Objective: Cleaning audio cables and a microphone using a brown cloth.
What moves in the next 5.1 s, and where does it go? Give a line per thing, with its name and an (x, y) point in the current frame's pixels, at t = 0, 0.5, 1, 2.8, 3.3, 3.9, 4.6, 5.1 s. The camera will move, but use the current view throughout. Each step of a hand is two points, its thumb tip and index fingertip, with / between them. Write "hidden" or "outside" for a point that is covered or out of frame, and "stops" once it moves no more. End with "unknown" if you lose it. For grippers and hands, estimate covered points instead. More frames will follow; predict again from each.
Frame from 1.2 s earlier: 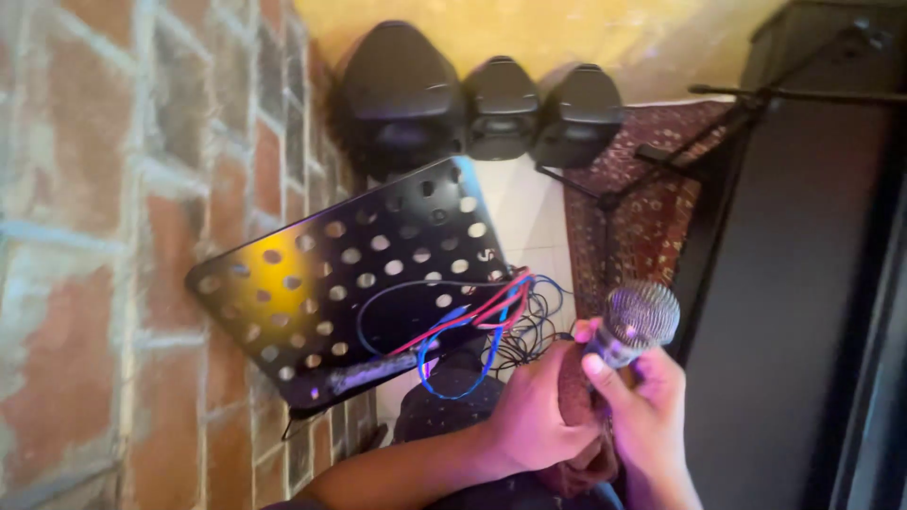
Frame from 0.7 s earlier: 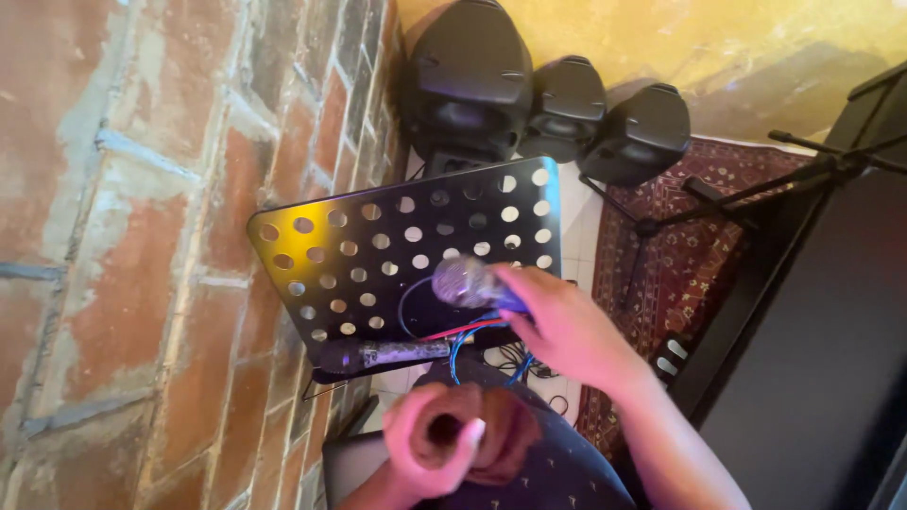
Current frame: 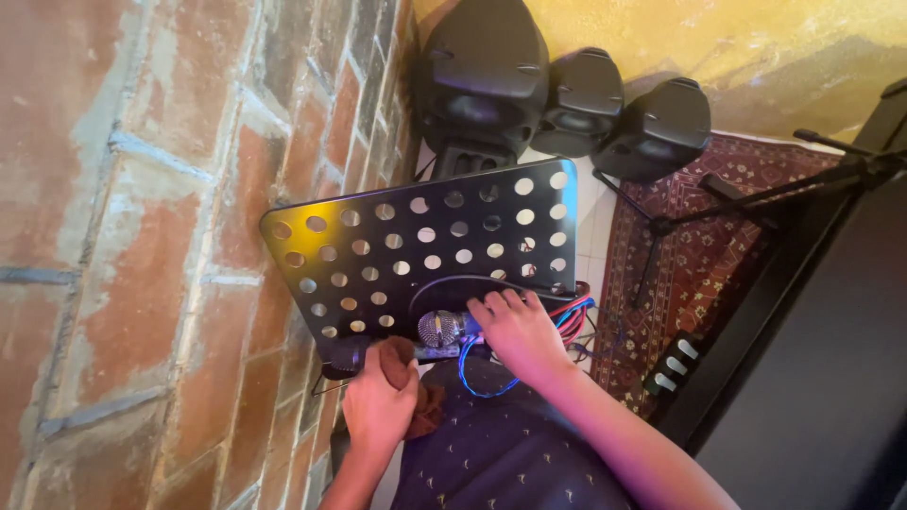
blue microphone with silver grille: (465, 327) (472, 322) (506, 324) stops
brown cloth: (408, 385) (456, 397) outside hidden (512, 320) (515, 319) (535, 333) (689, 500)
left hand: (415, 365)/(385, 347) (468, 370)/(445, 343) outside/(801, 462) unknown
right hand: (494, 331)/(478, 303) (508, 328)/(517, 302) (716, 458)/(726, 438) outside outside outside outside outside

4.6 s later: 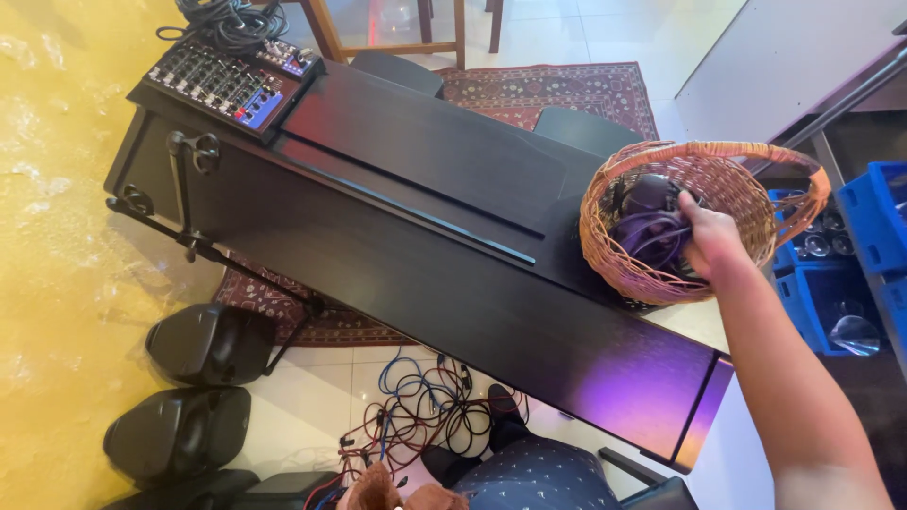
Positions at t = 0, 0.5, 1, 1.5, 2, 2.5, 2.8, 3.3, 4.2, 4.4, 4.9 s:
brown cloth: (397, 492) (437, 490) (521, 418) (617, 325) (613, 305) (574, 306) (519, 332) (380, 492) (330, 499) (339, 492) (364, 471)
dark grey microphone with black head: hidden hidden (623, 197) (627, 202) (675, 190) (675, 253) (541, 323) (427, 438) (394, 461) (401, 460) (397, 441)
coiled black audio cable: (652, 235) (700, 229) (671, 215) stops
left hand: outside/(459, 509) (425, 476)/(396, 436) (521, 407)/(491, 361) (626, 313)/(600, 275) (606, 297)/(568, 247) (520, 280)/(541, 260) (446, 313)/(496, 271) (339, 471)/(370, 405) (310, 462)/(312, 418) (327, 459)/(324, 418) (346, 438)/(327, 411)
right hand: (686, 193)/(675, 205) (684, 208)/(711, 204) (613, 203)/(640, 189) (600, 209)/(629, 195) (644, 194)/(673, 169) (688, 271)/(667, 253) (556, 346)/(543, 320) (448, 406)/(471, 458) (410, 420)/(418, 470) (431, 467)/(414, 460) (409, 458)/(404, 431)

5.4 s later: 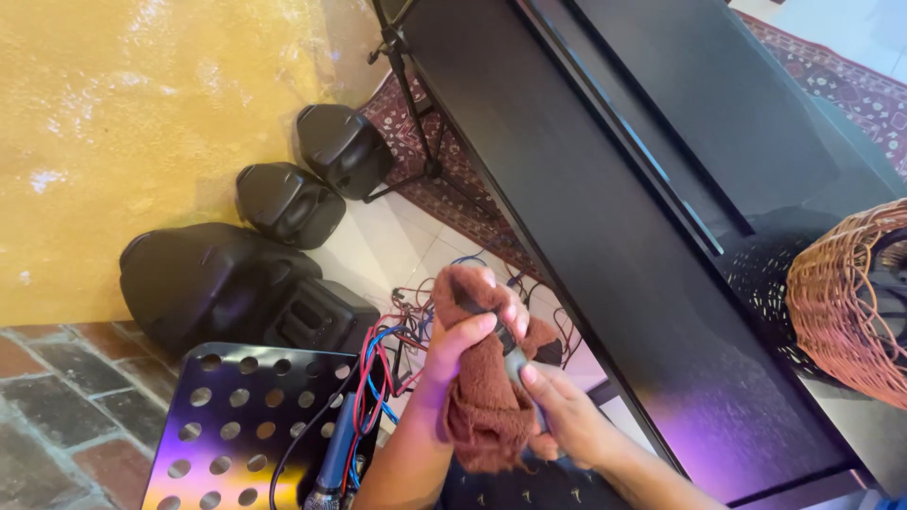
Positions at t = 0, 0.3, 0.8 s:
brown cloth: (485, 380) (501, 375) (501, 369)
dark grey microphone with black head: (513, 361) (517, 337) (554, 355)
left hand: (494, 325)/(487, 287) (504, 330)/(505, 275) (486, 333)/(496, 268)
right hand: (522, 374)/(519, 381) (527, 394)/(522, 364) (582, 360)/(544, 380)

